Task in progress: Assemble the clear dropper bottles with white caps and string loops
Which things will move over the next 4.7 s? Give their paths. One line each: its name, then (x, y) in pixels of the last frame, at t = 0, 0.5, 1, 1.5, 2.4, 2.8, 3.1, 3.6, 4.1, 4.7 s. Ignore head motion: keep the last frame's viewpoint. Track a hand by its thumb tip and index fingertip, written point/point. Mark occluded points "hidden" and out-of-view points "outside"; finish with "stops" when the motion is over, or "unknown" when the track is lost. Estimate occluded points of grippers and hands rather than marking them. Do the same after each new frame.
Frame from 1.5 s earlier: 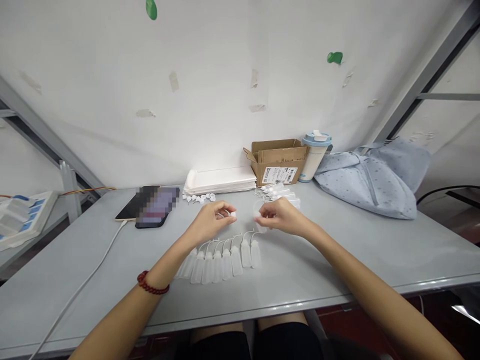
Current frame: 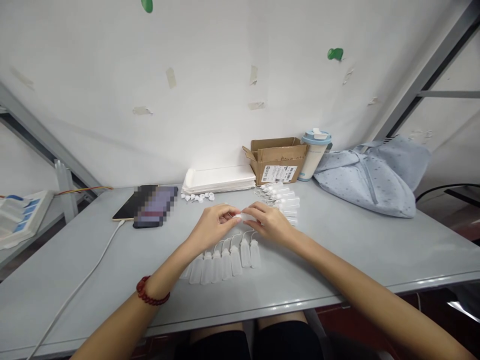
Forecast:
clear dropper bottle: (250, 217) (250, 217) (253, 214) (256, 209) (255, 213) (254, 211) (253, 210) (250, 214) stops
white cap with string loop: (239, 216) (239, 216) (244, 211) (249, 203) (250, 204) (248, 203) (244, 205) (240, 211) (239, 214) (236, 215)
small white cap: hidden hidden hidden hidden (212, 200) (209, 205) (222, 209) (232, 212) stops
left hand: (241, 217)/(242, 215) (236, 218)/(242, 213) (230, 203)/(232, 202) (197, 202)/(204, 200) (207, 203)/(216, 202) (206, 206)/(214, 203) (224, 212)/(225, 206) (238, 215)/(235, 213) stops
right hand: (247, 220)/(242, 213) (246, 221)/(240, 216) (247, 216)/(244, 215) (251, 210)/(256, 207) (248, 211)/(256, 221) (250, 211)/(254, 220) (249, 215)/(246, 212) (246, 219)/(243, 213) stops

